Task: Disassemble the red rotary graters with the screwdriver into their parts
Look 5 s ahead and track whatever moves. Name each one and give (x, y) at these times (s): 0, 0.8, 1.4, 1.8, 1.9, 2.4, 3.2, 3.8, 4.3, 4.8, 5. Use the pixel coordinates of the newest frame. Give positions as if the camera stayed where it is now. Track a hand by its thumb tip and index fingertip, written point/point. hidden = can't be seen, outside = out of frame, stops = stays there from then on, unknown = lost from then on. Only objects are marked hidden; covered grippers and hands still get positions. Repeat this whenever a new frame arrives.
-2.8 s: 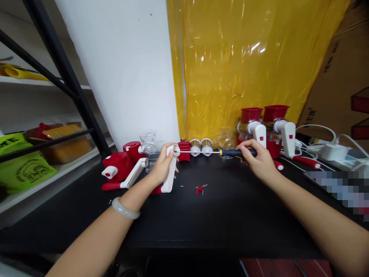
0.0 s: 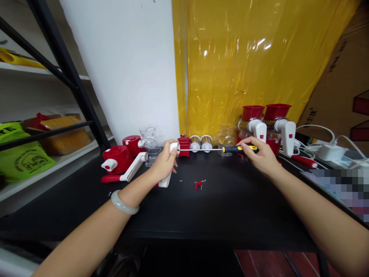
black and yellow screwdriver: (223, 149) (222, 153) (220, 153) (220, 151) (221, 152) (220, 151) (221, 148) (220, 152) (217, 152) (229, 144) (231, 144)
white crank handle with red grip: (169, 166) (172, 175) (171, 175) (170, 174) (171, 175) (171, 172) (170, 170) (170, 173) (168, 171) (173, 148) (169, 147)
left hand: (177, 148)/(177, 143) (182, 155)/(181, 153) (180, 155)/(180, 154) (179, 153)/(179, 153) (180, 153)/(180, 153) (179, 150)/(180, 150) (179, 150)/(180, 148) (179, 153)/(179, 151) (176, 150)/(176, 149) (177, 151)/(168, 129) (179, 154)/(169, 138)
right hand: (240, 144)/(239, 148) (244, 139)/(238, 147) (237, 147)/(236, 145) (239, 152)/(238, 143) (239, 154)/(239, 143) (237, 146)/(237, 148) (240, 150)/(244, 143) (240, 142)/(238, 150) (233, 151)/(233, 147) (253, 141)/(254, 138) (256, 141)/(256, 138)

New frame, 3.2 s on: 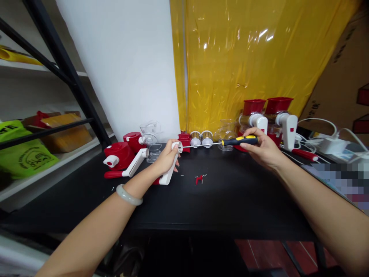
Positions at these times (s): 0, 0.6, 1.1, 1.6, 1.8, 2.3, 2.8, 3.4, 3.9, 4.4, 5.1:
black and yellow screwdriver: (221, 143) (220, 147) (217, 147) (229, 138) (231, 138) (230, 139) (231, 140) (231, 140) (230, 141) (228, 142) (224, 146)
white crank handle with red grip: (171, 165) (171, 169) (169, 166) (173, 143) (170, 142) (170, 144) (170, 144) (170, 144) (171, 146) stops
left hand: (179, 145)/(180, 144) (179, 149)/(180, 147) (176, 146)/(176, 145) (177, 146)/(168, 125) (180, 149)/(169, 132) (179, 149)/(170, 136) (181, 150)/(170, 136) (182, 150)/(172, 137) (180, 150)/(176, 139) stops
right hand: (240, 144)/(244, 137) (240, 136)/(238, 144) (234, 146)/(233, 142) (254, 135)/(255, 132) stops

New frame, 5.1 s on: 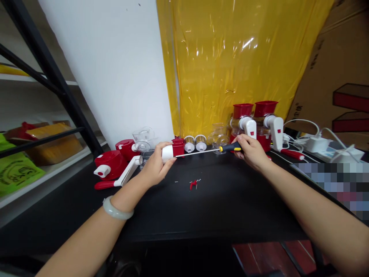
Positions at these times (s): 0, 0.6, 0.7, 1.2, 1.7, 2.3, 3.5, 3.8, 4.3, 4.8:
white crank handle with red grip: (165, 155) (161, 159) (161, 160) (164, 165) (165, 168) (165, 169) (165, 171) stops
left hand: (172, 158)/(170, 144) (169, 153)/(164, 141) (169, 153)/(164, 141) (172, 151)/(168, 144) (174, 153)/(170, 147) (174, 152)/(170, 148) (175, 152)/(170, 150) stops
right hand: (236, 135)/(235, 144) (232, 142)/(232, 143) (232, 143)/(231, 143) (232, 145)/(232, 139) (230, 141)/(230, 151) (231, 143)/(228, 142) (230, 144)/(228, 142) (233, 146)/(235, 138) (232, 139)/(230, 146) (232, 145)/(232, 139)

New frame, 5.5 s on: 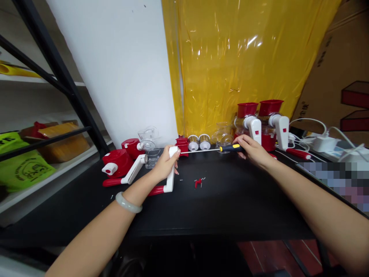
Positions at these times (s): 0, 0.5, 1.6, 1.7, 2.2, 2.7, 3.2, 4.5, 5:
right hand: (237, 140)/(235, 144) (237, 145)/(236, 140) (235, 144)/(236, 141) (236, 145)/(236, 140) (240, 137)/(236, 142) (236, 141)/(235, 141) (237, 147)/(236, 138) (236, 147)/(237, 139) (234, 142)/(233, 144)

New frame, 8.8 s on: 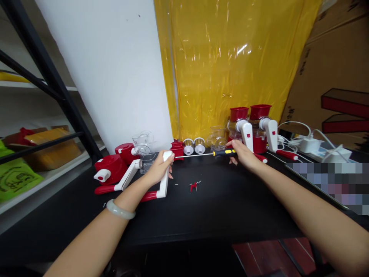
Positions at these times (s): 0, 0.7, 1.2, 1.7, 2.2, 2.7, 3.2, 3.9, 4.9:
right hand: (231, 140)/(227, 146) (233, 143)/(231, 140) (228, 149)/(229, 143) (229, 143)/(226, 145) (230, 145)/(229, 140) (228, 150)/(229, 141) (227, 145)/(226, 147) (228, 143)/(226, 145) (233, 141)/(229, 143)

